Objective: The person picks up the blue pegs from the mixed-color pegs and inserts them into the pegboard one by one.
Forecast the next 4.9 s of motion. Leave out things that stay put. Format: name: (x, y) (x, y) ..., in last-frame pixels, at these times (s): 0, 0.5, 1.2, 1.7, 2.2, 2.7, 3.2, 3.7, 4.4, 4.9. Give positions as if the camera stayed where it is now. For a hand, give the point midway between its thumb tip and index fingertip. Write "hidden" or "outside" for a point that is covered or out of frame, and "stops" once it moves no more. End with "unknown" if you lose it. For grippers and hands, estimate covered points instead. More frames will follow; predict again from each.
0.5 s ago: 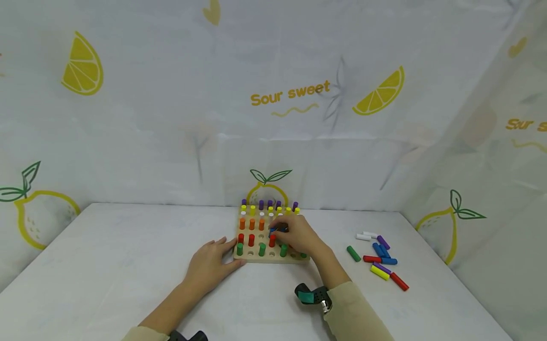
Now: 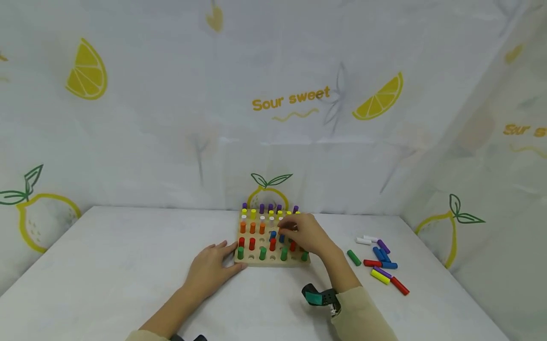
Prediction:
blue peg: (390, 265) hidden hidden (390, 262) (389, 260) (382, 249) (349, 240) (303, 226) (264, 220) (263, 229)
right hand: (286, 232) (325, 239) (384, 258) (391, 266) (391, 267) (385, 253) (354, 241) (307, 225) (269, 218) (268, 226)

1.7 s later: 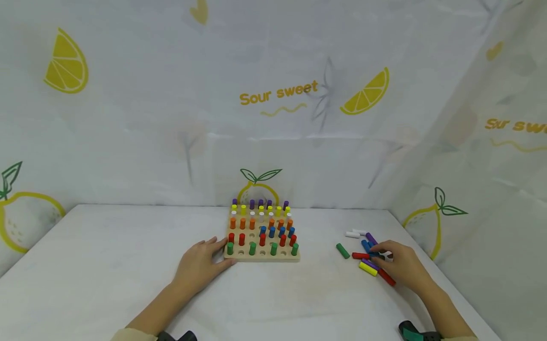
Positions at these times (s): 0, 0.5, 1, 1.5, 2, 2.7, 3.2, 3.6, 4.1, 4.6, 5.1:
blue peg: (378, 255) (377, 253) (369, 243) (338, 234) (292, 221) (253, 216) (253, 225) (252, 230) stops
right hand: (379, 259) (378, 260) (373, 246) (343, 234) (296, 220) (258, 213) (258, 222) (257, 227) (256, 232) (257, 233) (274, 229)

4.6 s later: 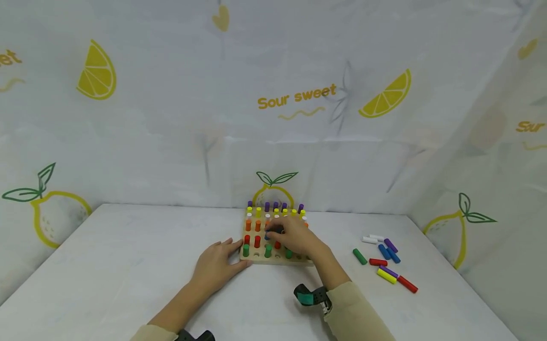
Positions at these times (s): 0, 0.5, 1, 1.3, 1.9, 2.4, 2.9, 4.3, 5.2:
blue peg: (393, 255) (393, 255) (393, 255) (393, 255) (393, 255) (393, 255) (395, 253) (339, 220) (275, 203)
right hand: (272, 235) (289, 233) (343, 234) (372, 238) (391, 242) (396, 251) (398, 256) (344, 222) (280, 205)

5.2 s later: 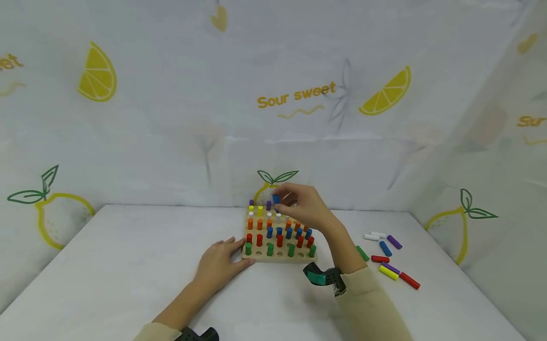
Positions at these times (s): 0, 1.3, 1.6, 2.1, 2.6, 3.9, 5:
blue peg: (276, 202) (260, 226) (260, 229) stops
right hand: (281, 203) (264, 223) (264, 229) (263, 231) (265, 232) (380, 229) (389, 248)

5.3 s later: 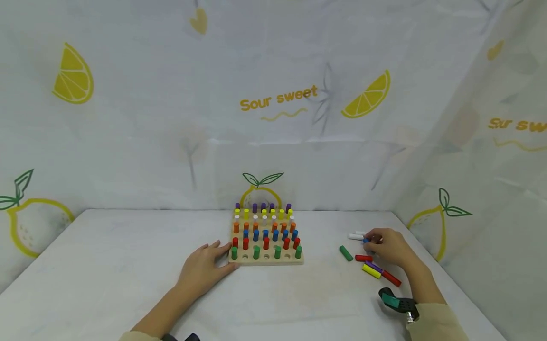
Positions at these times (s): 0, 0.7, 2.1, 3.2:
blue peg: (368, 241) (319, 218) (236, 231) (236, 234)
right hand: (372, 245) (324, 220) (239, 231) (239, 236)

